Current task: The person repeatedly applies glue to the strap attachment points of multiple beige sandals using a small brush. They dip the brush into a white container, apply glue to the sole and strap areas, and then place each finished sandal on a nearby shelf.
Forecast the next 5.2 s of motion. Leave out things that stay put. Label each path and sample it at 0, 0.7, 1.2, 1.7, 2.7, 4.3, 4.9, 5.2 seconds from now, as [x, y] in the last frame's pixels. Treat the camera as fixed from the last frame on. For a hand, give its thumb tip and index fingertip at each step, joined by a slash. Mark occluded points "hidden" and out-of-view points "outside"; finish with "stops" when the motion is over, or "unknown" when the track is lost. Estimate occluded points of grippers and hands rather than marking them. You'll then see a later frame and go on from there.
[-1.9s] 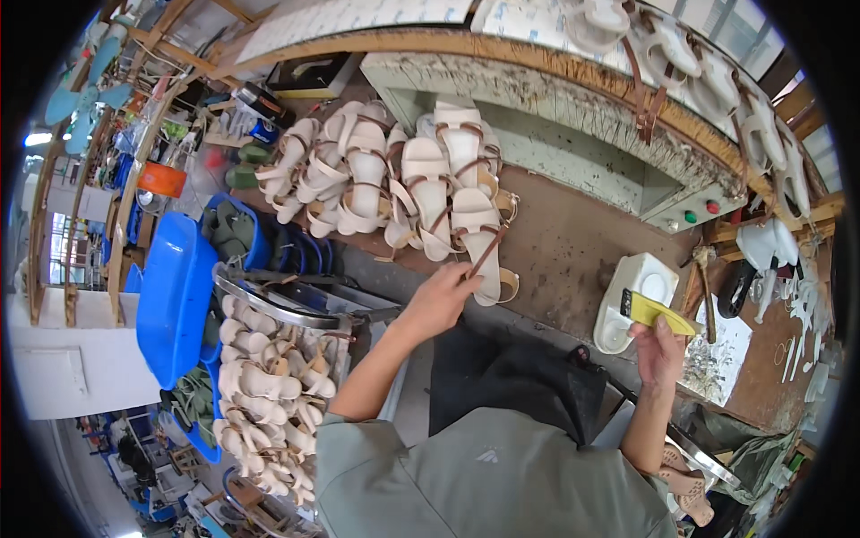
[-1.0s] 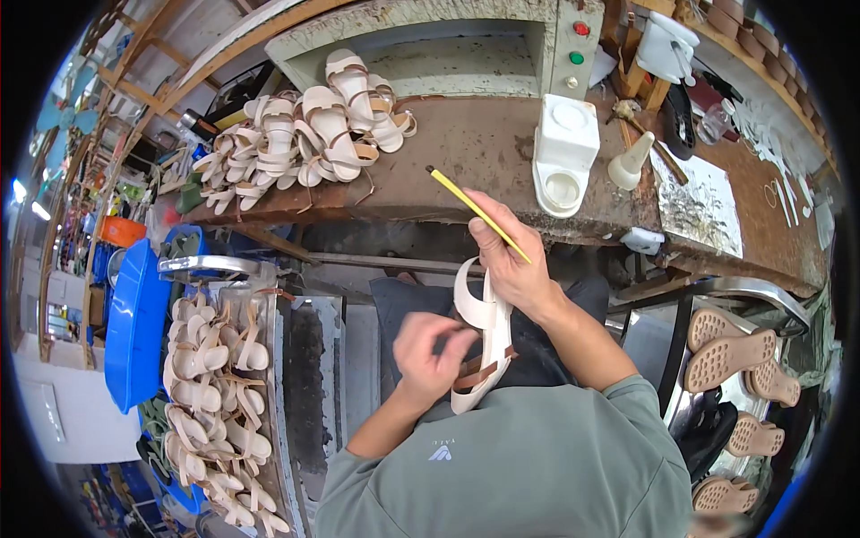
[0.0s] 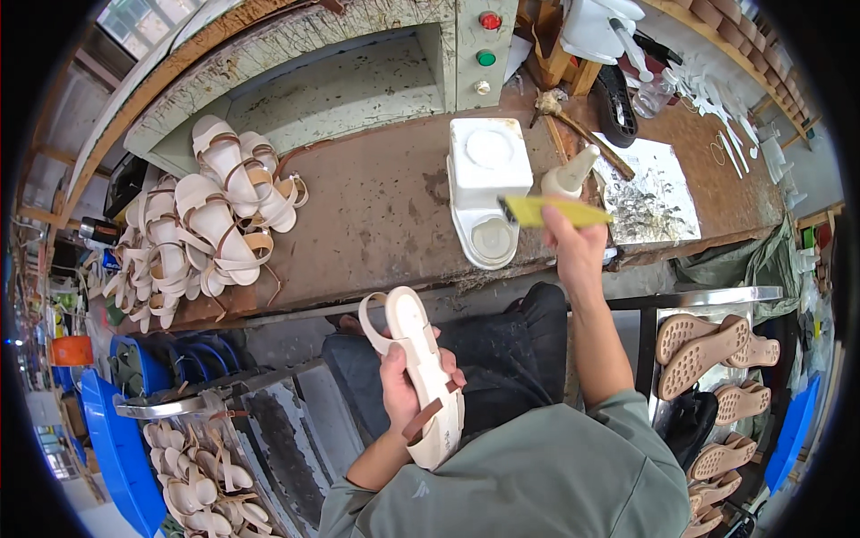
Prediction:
yellow glue brush: [554, 213] [525, 248] [505, 321] [516, 364] [529, 410] [562, 415] [569, 383] [565, 388]
beige sandal with brown strap: [425, 377] [415, 348] [438, 354] [443, 390] [450, 398] [464, 421] [464, 419] [415, 388]
left hand: [387, 344]/[436, 333] [379, 311]/[409, 288] [392, 318]/[438, 289] [394, 356]/[451, 317] [396, 357]/[464, 329] [426, 397]/[484, 358] [418, 403]/[472, 342] [349, 363]/[403, 312]
right hand: [548, 209]/[543, 200] [517, 250]/[514, 246] [504, 324]/[506, 308] [511, 376]/[512, 360] [520, 419]/[529, 405] [557, 426]/[555, 410] [562, 388]/[563, 381] [567, 386]/[562, 371]

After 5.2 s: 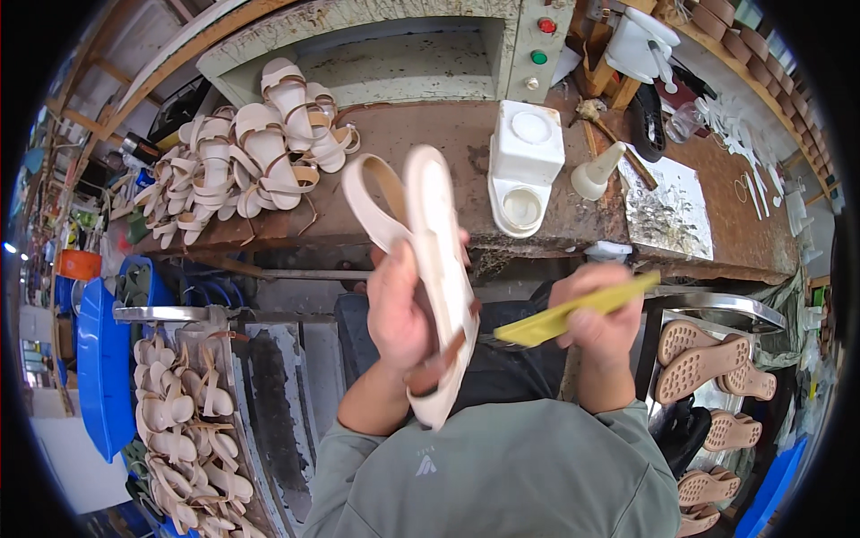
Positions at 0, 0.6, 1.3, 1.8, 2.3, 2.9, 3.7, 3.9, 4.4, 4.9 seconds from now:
yellow glue brush: [575, 311] [534, 310] [525, 348] [556, 395] [593, 257] [542, 220] [533, 271] [540, 305] [552, 369] [562, 301]
beige sandal with brown strap: [437, 285] [384, 282] [360, 361] [350, 327] [365, 255] [400, 220] [430, 244] [424, 260] [425, 280] [436, 288]
left hand: [384, 244]/[440, 214] [355, 331]/[393, 304] [447, 379]/[460, 358] [446, 345]/[457, 327] [433, 281]/[435, 277] [413, 237]/[416, 219] [433, 293]/[455, 291] [429, 317]/[453, 307] [422, 341]/[460, 281] [435, 356]/[478, 303]
right hand: [577, 309]/[573, 294] [515, 305]/[517, 314] [508, 364]/[504, 334] [552, 416]/[551, 391] [595, 257]/[586, 249] [531, 219]/[531, 215] [523, 279]/[528, 261] [525, 318]/[530, 296] [535, 379]/[542, 356] [546, 311]/[546, 290]

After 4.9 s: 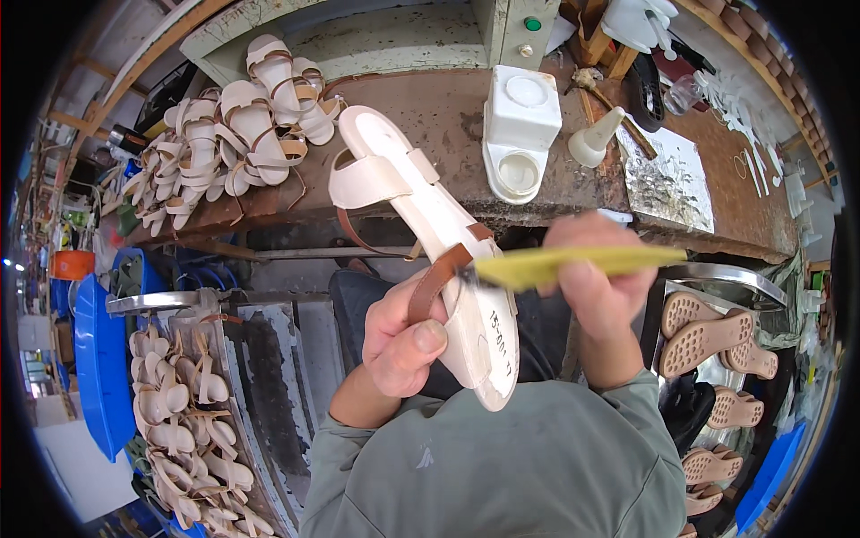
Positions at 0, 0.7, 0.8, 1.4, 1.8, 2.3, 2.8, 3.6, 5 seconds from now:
yellow glue brush: [571, 264] [575, 330] [582, 327] [585, 268] [590, 309] [538, 202] [561, 183] [549, 214] [613, 344]
beige sandal with brown strap: [435, 249] [413, 241] [411, 241] [400, 240] [403, 234] [419, 238] [414, 259] [394, 259] [432, 278]
left hand: [435, 323]/[480, 267] [433, 312]/[453, 296] [446, 331]/[445, 335] [459, 363]/[443, 355] [459, 355]/[444, 351] [407, 319]/[419, 322] [329, 285]/[350, 294] [415, 303]/[406, 273] [448, 330]/[439, 285]
right hand: [555, 274]/[554, 252] [566, 338]/[569, 322] [572, 338]/[576, 321] [565, 283]/[569, 258] [571, 334]/[568, 307] [535, 201]/[523, 190] [549, 133]/[535, 157] [541, 174]/[528, 195] [607, 373]/[599, 335]

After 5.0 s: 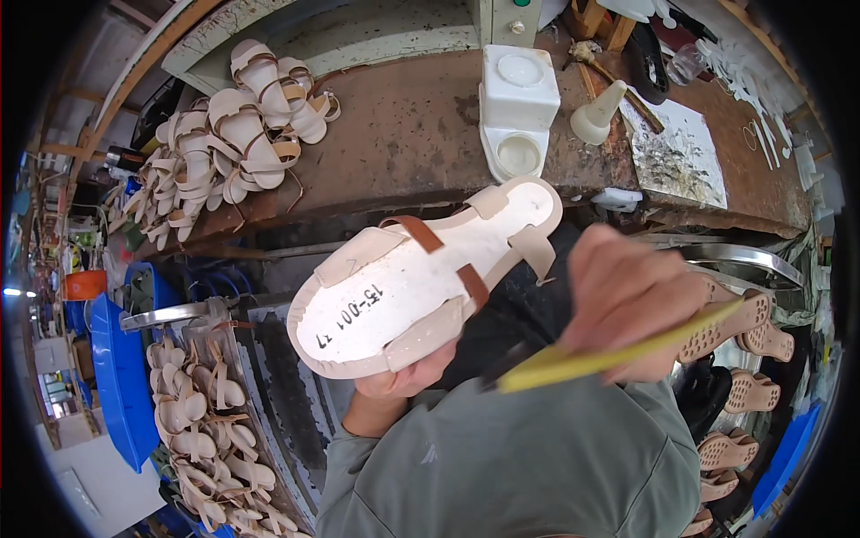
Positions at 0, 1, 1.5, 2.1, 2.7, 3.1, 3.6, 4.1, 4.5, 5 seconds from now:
yellow glue brush: [611, 352] [559, 392] [497, 389] [575, 256] [612, 215] [532, 257] [511, 249] [552, 169] [551, 166] [522, 213]
beige sandal with brown strap: [423, 280] [403, 292] [383, 302] [362, 308] [340, 275] [350, 203] [363, 173] [413, 198] [430, 193] [441, 197]
left hand: [445, 331]/[430, 287] [427, 321]/[408, 297] [434, 320]/[406, 294] [414, 324]/[385, 300] [355, 306]/[313, 281] [320, 249]/[259, 204] [433, 234]/[414, 187] [404, 233]/[418, 245] [420, 227]/[433, 245] [454, 268]/[449, 283]
right hand: [605, 384]/[595, 345] [548, 394]/[545, 381] [498, 407]/[488, 394] [606, 280]/[574, 242] [603, 181]/[584, 187] [513, 230]/[497, 242] [489, 215]/[480, 235] [541, 170]/[539, 162] [543, 165]/[542, 169] [507, 224]/[514, 199]

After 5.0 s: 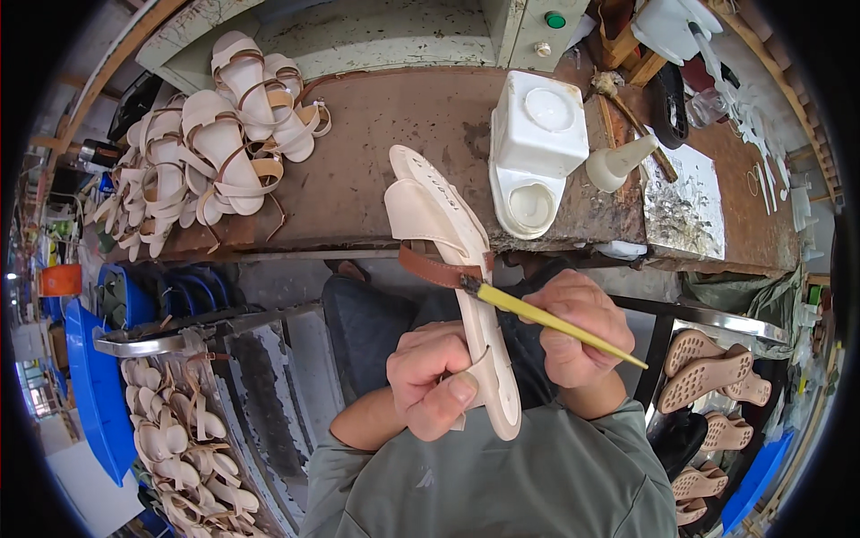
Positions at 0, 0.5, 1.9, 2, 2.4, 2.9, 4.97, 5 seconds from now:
yellow glue brush: [551, 320] [561, 389] [577, 442] [579, 447] [594, 446] [588, 312] [597, 42] [602, 55]
beige sandal with brown strap: [460, 285] [455, 329] [445, 402] [444, 406] [435, 410] [444, 425] outside outside
left hand: [472, 382]/[460, 382] [475, 438]/[464, 424] [468, 496]/[448, 486] [472, 499]/[449, 490] [463, 500]/[442, 491] [403, 515]/[419, 491] outside [183, 8]/[196, 8]
right hand: [531, 327]/[546, 306] [540, 395]/[556, 380] [555, 444]/[567, 433] [553, 451]/[570, 439] [565, 450]/[588, 435] [585, 316]/[553, 304] outside/[558, 30] [607, 11]/[576, 43]

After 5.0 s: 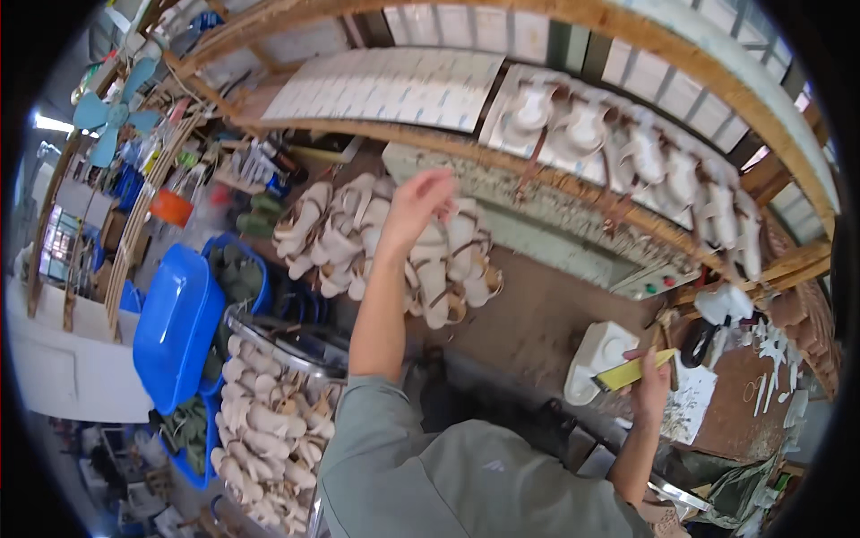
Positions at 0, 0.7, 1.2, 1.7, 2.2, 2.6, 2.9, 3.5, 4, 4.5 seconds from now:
yellow glue brush: [633, 370] [590, 401] [527, 444] [544, 414] [600, 407] [589, 403] [593, 403] [565, 448] [557, 479] [557, 479]
beige sandal with brown strap: [430, 272] [448, 299] [505, 477] [513, 456] [506, 443] [495, 426] [499, 419] [525, 445] [527, 456] [530, 456]
left hand: [449, 188]/[453, 186] [442, 325]/[440, 315] [505, 472]/[515, 461] [513, 440]/[528, 446] [506, 423]/[531, 425] [496, 400]/[515, 395] [504, 396]/[521, 388] [520, 424]/[547, 425] [521, 440]/[549, 438] [522, 444]/[552, 436]
right hand: [649, 350]/[629, 357] [596, 410]/[592, 389] [519, 449]/[529, 435] [537, 419]/[546, 405] [596, 406]/[596, 398] [584, 401]/[586, 396] [589, 402]/[588, 400] [558, 451]/[564, 443] [551, 481]/[557, 474] [548, 480]/[557, 475]

